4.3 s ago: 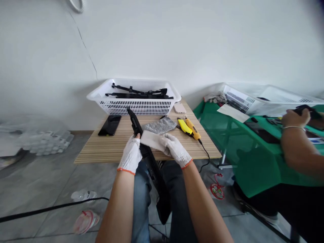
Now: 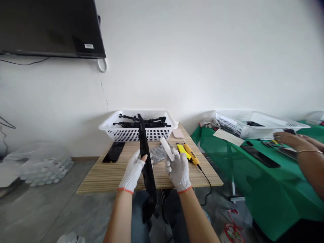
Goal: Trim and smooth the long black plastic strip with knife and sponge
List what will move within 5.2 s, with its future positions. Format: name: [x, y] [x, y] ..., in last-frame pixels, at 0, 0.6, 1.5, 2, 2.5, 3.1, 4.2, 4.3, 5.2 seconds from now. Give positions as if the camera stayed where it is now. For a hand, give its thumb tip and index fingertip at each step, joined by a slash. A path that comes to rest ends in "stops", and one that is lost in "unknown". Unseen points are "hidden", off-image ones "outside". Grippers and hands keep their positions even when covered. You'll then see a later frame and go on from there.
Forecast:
long black plastic strip: [146, 162] [141, 144] [143, 147] [143, 147] [142, 148] [143, 147] [143, 148] [143, 148] [146, 157]
white and grey sanding sponge: hidden [153, 149] [156, 152] [154, 152] [157, 150] [155, 151] [159, 152] [158, 153] [157, 164]
left hand: [149, 154]/[147, 150] [143, 138]/[148, 136] [141, 142]/[143, 138] [144, 141]/[146, 139] [141, 145]/[140, 145] [142, 145]/[142, 146] [142, 146]/[142, 145] [142, 146]/[143, 145] [145, 148]/[144, 154]

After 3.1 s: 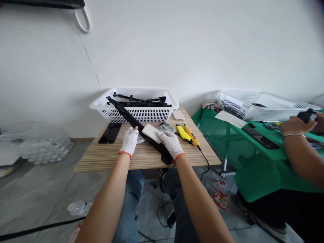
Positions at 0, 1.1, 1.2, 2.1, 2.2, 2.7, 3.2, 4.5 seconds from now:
long black plastic strip: [140, 128] [140, 129] [140, 129] [143, 139] [144, 138] [144, 137] [144, 136] [147, 125]
white and grey sanding sponge: [152, 133] [157, 134] [156, 135] [155, 146] [156, 145] [153, 145] [152, 148] [163, 138]
left hand: [139, 127]/[138, 127] [138, 127]/[139, 127] [139, 128]/[140, 127] [142, 130]/[141, 135] [142, 129]/[142, 133] [143, 128]/[145, 131] [141, 128]/[141, 132] [148, 132]/[145, 124]
right hand: [158, 132]/[158, 133] [162, 135]/[161, 130] [163, 132]/[161, 130] [153, 142]/[151, 138] [152, 143]/[151, 140] [152, 142]/[154, 142] [149, 147]/[151, 148] [158, 141]/[156, 135]

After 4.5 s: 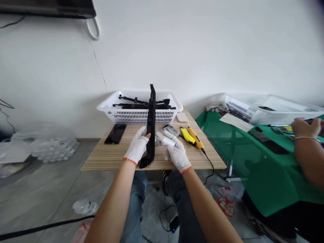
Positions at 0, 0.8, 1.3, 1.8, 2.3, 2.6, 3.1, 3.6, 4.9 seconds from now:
long black plastic strip: [151, 126] [156, 111] [157, 110] [157, 105] [152, 111] [153, 109] [153, 109] stops
white and grey sanding sponge: [167, 140] [161, 137] [165, 136] [161, 134] [162, 138] [161, 137] [157, 141] [154, 144] [170, 138]
left hand: [152, 134]/[149, 126] [153, 153]/[151, 130] [158, 146]/[158, 135] [159, 141]/[158, 134] [155, 147]/[154, 137] [154, 147]/[154, 138] [154, 145]/[155, 136] stops
right hand: [162, 142]/[160, 137] [162, 138]/[170, 128] [166, 134]/[167, 132] [162, 132]/[164, 130] [164, 137]/[166, 134] [161, 138]/[164, 137] [160, 136]/[163, 138] [159, 138]/[162, 138] [179, 130]/[175, 135]

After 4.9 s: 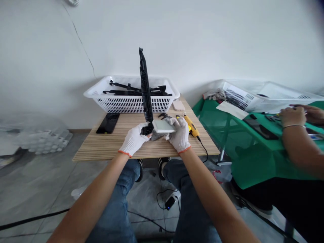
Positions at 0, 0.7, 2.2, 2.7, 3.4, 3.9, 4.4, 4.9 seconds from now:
long black plastic strip: [146, 93] [149, 93] [145, 98] [146, 101] [144, 99] [145, 96] [143, 96] [147, 97]
white and grey sanding sponge: [164, 126] [157, 125] [161, 124] [161, 124] [158, 125] [168, 120] [153, 124] [154, 124]
right hand: [174, 118]/[170, 123] [156, 125]/[159, 122] unknown

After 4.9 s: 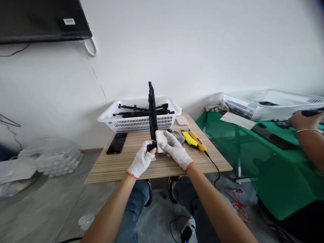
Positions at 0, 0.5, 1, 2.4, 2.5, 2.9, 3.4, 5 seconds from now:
long black plastic strip: [153, 117] [153, 116] [158, 118] [142, 115] [142, 115] [149, 116] [151, 118] [159, 119]
white and grey sanding sponge: [161, 141] [161, 141] [164, 138] [160, 145] [161, 145] [165, 144] [163, 149] [167, 140]
left hand: [156, 148]/[154, 146] [155, 148]/[153, 147] [155, 152]/[154, 150] [150, 145]/[148, 143] [151, 145]/[148, 143] [154, 148]/[152, 146] [155, 151]/[153, 149] [159, 154]/[153, 149]
right hand: [161, 144]/[163, 133] [161, 146]/[167, 132] [162, 143]/[164, 134] [161, 150]/[160, 146] [162, 148]/[162, 145] [170, 141]/[165, 140] [162, 147]/[160, 141] [169, 138]/[173, 129]

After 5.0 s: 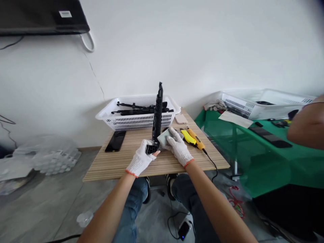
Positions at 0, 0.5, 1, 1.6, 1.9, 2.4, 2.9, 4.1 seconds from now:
long black plastic strip: [158, 117] [154, 116] [151, 114] stops
white and grey sanding sponge: [166, 138] [161, 140] [162, 140] [162, 137] [171, 132] [161, 139] [166, 135] [165, 140]
right hand: [167, 136]/[172, 127] [161, 142]/[163, 132] [160, 145]/[163, 136] [162, 143]/[165, 131] [165, 137]/[167, 141] [156, 142]/[162, 149] [159, 139]/[163, 146] [164, 140]/[164, 130]

